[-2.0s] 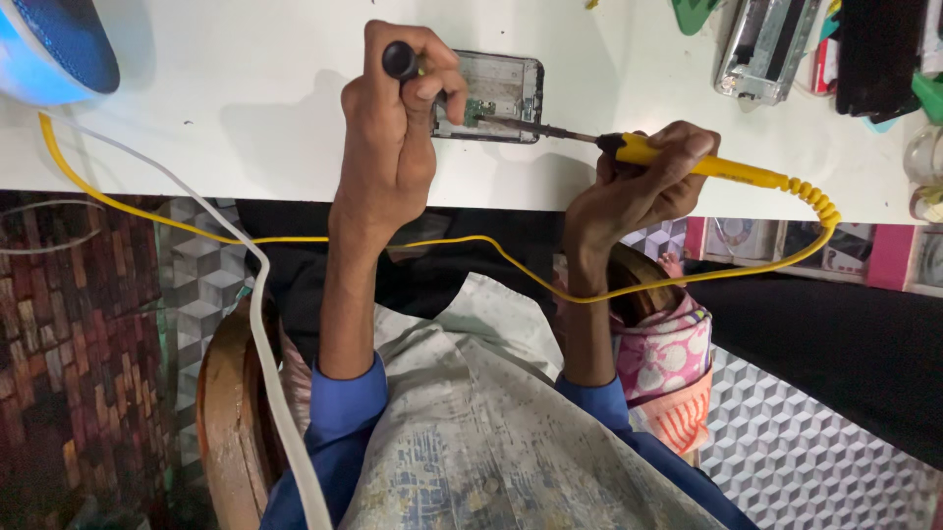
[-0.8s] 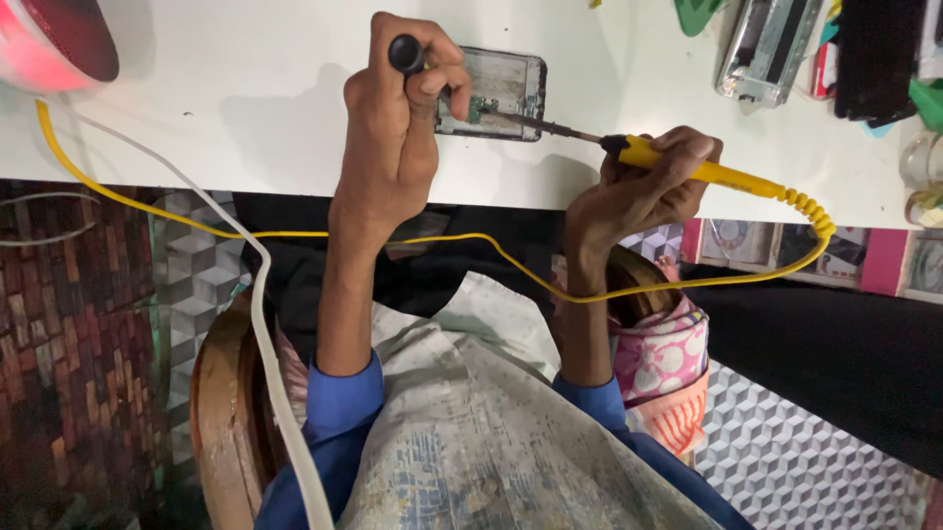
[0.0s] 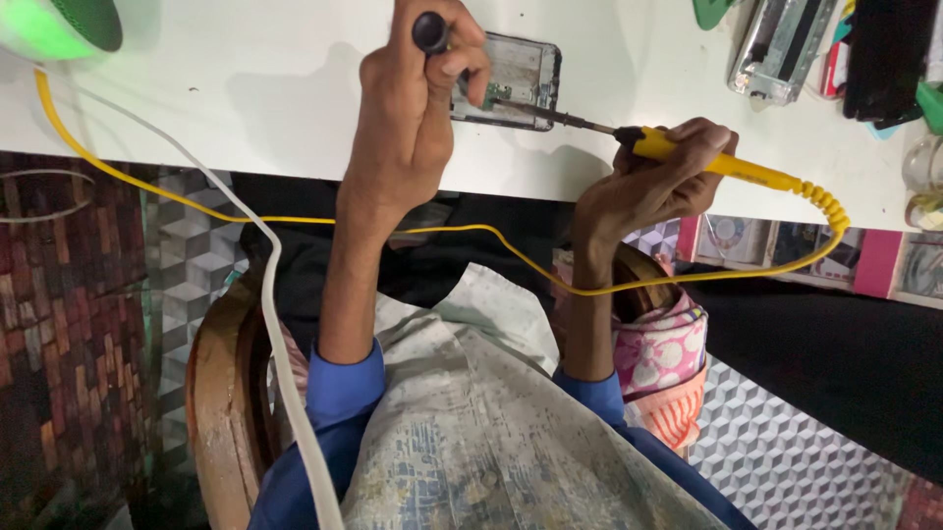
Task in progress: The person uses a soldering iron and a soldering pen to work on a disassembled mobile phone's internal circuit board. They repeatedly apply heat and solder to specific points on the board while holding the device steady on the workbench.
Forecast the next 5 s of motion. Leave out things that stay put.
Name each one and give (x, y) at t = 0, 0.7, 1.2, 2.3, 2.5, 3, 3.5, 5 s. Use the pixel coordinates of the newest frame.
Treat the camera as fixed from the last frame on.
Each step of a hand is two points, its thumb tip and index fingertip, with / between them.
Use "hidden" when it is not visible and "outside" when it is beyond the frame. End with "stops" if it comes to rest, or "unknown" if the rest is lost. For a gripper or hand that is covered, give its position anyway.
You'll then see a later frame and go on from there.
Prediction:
black pen-shaped screwdriver tool: (435, 40) (448, 37) (427, 51) (459, 58) (458, 55) (455, 59) stops
left hand: (453, 52)/(471, 42) (468, 40)/(480, 40) (453, 61)/(470, 41) (484, 53)/(488, 54) (482, 57)/(488, 56) (474, 62)/(488, 60) (478, 60)/(486, 54) (471, 73)/(483, 71)

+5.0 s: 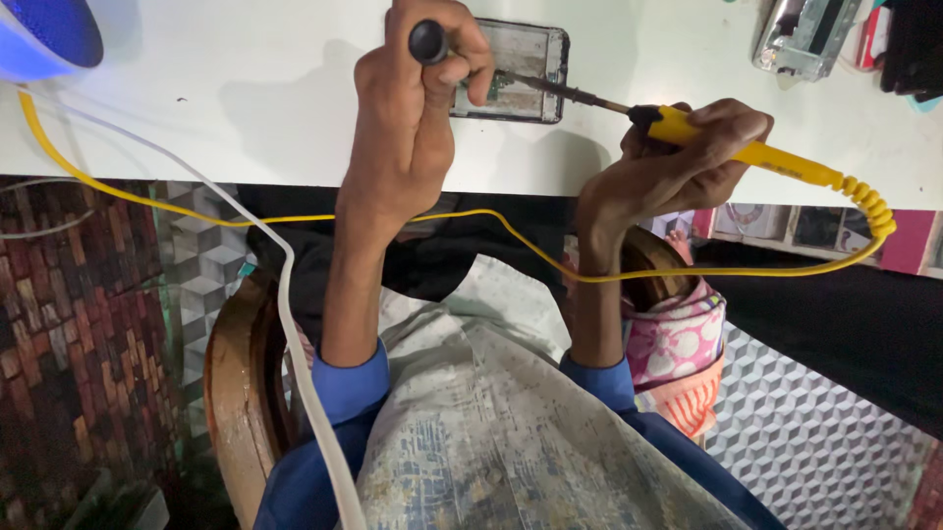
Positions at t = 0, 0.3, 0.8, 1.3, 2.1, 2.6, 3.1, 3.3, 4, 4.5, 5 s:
yellow soldering iron: (679, 128) (675, 129) (677, 126) (670, 129) (667, 68) (658, 47) outside outside outside outside (675, 57)
black pen-shaped screwdriver tool: (435, 49) (435, 52) (433, 50) (431, 49) (450, 57) (441, 44) (433, 29) (433, 30) (430, 36) (420, 39) (420, 30)
left hand: (455, 60)/(472, 56) (455, 65)/(472, 55) (456, 67)/(473, 57) (454, 65)/(477, 45) (468, 58)/(489, 61) (454, 35)/(472, 56) (448, 27)/(467, 30) (444, 23)/(461, 36) (449, 20)/(464, 36) (443, 32)/(458, 37) (444, 24)/(458, 30)
right hand: (730, 147)/(700, 123) (742, 143)/(691, 130) (737, 143)/(693, 130) (731, 144)/(686, 128) (725, 49)/(674, 61) (625, 0)/(593, 0) outside outside (619, 37)/outside outside/(628, 26) (642, 9)/(619, 57)

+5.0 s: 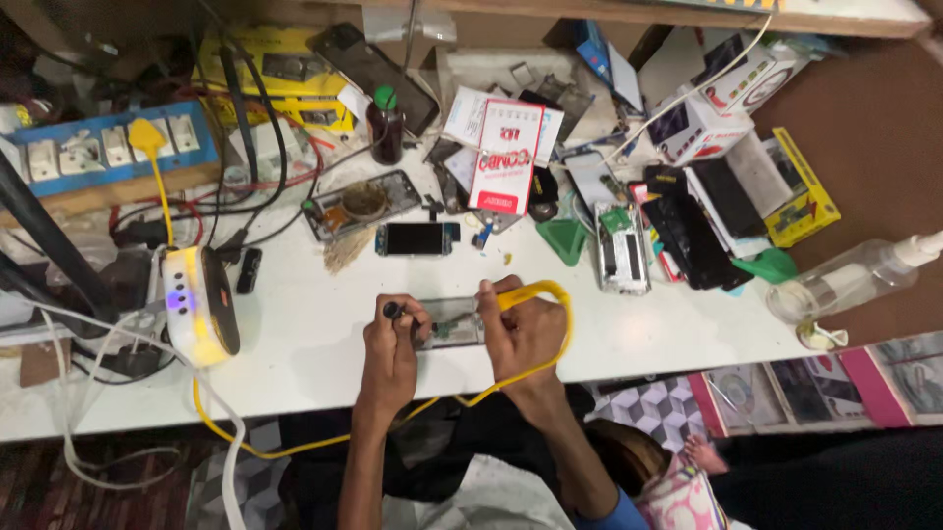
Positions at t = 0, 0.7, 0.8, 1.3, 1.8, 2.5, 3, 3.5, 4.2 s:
yellow soldering iron: (508, 300) (491, 209) (471, 199) (431, 205) (450, 206) (583, 316) (567, 345) (536, 347) (529, 349)
right hand: (484, 287)/(486, 305) (487, 219)/(487, 202) (473, 213)/(469, 196) (436, 215)/(424, 201) (455, 207)/(445, 193) (598, 331)/(596, 316) (588, 341)/(577, 339) (545, 344)/(547, 341) (535, 349)/(540, 344)

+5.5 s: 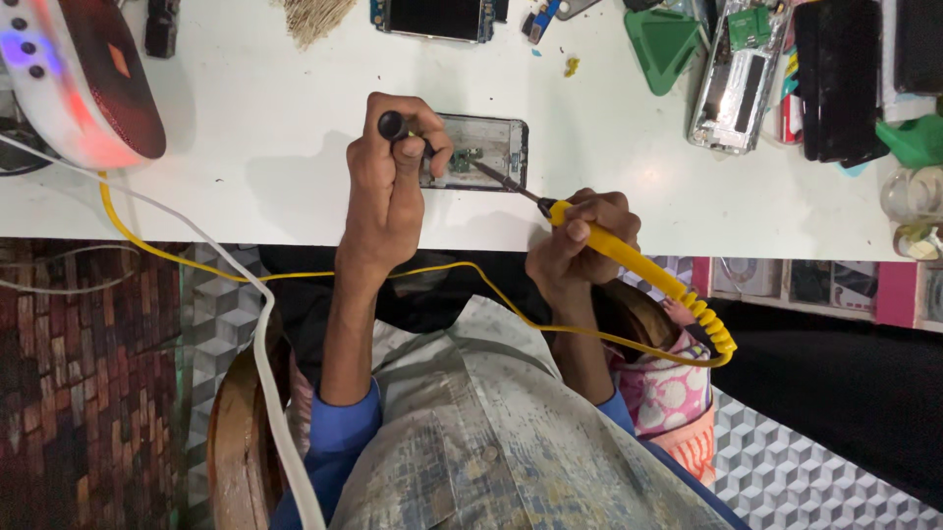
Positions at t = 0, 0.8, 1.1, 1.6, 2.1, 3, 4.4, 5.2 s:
yellow soldering iron: (572, 219) (575, 139) (561, 157) (575, 130) (645, 187) (622, 195) (593, 202) (534, 133)
right hand: (580, 222)/(586, 218) (526, 118)/(533, 133) (519, 128)/(515, 89) (528, 107)/(541, 140) (688, 184)/(650, 175) (655, 200)/(626, 194) (617, 198)/(602, 198) (476, 130)/(491, 141)

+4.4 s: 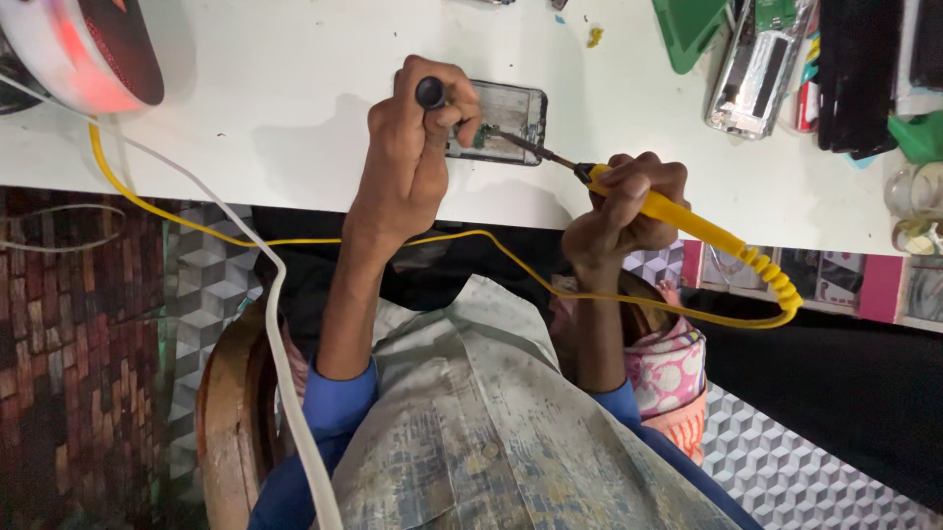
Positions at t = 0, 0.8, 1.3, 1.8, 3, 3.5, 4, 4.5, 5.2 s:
yellow soldering iron: (616, 183) (572, 103) (586, 122) outside outside (692, 167) (664, 174) (655, 166) (633, 168)
left hand: (450, 98)/(464, 96) (451, 90)/(467, 91) (455, 93)/(465, 91) (453, 84)/(463, 87) (465, 91)/(471, 97) (459, 79)/(465, 91) (442, 82)/(458, 90) (440, 94)/(451, 94) (448, 98)/(460, 97)
right hand: (643, 178)/(623, 180) (513, 97)/(525, 110) (540, 106)/(545, 124) outside outside (743, 173)/(704, 162) (719, 161)/(669, 173) (718, 156)/(667, 162) (685, 168)/(636, 171)

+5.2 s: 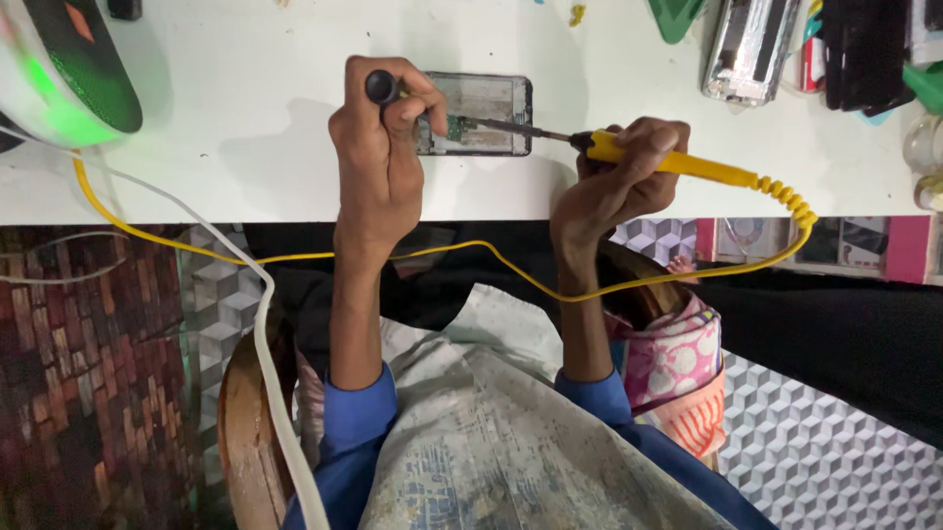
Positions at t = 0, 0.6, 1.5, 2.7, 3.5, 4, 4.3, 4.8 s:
yellow soldering iron: (617, 149) (605, 142) (552, 64) (585, 61) (592, 79) (625, 54) outside outside
left hand: (404, 95)/(422, 91) (404, 88)/(425, 96) (399, 85)/(421, 87) (401, 79)/(419, 91) (406, 78)/(437, 85) (407, 86)/(433, 99) (402, 89)/(422, 55) (415, 76)/(439, 92)
right hand: (671, 145)/(623, 151) (658, 122)/(614, 139) (515, 50)/(522, 61) (532, 40)/(539, 64) (543, 67)/(542, 47) (623, 51)/(656, 50) outside outside

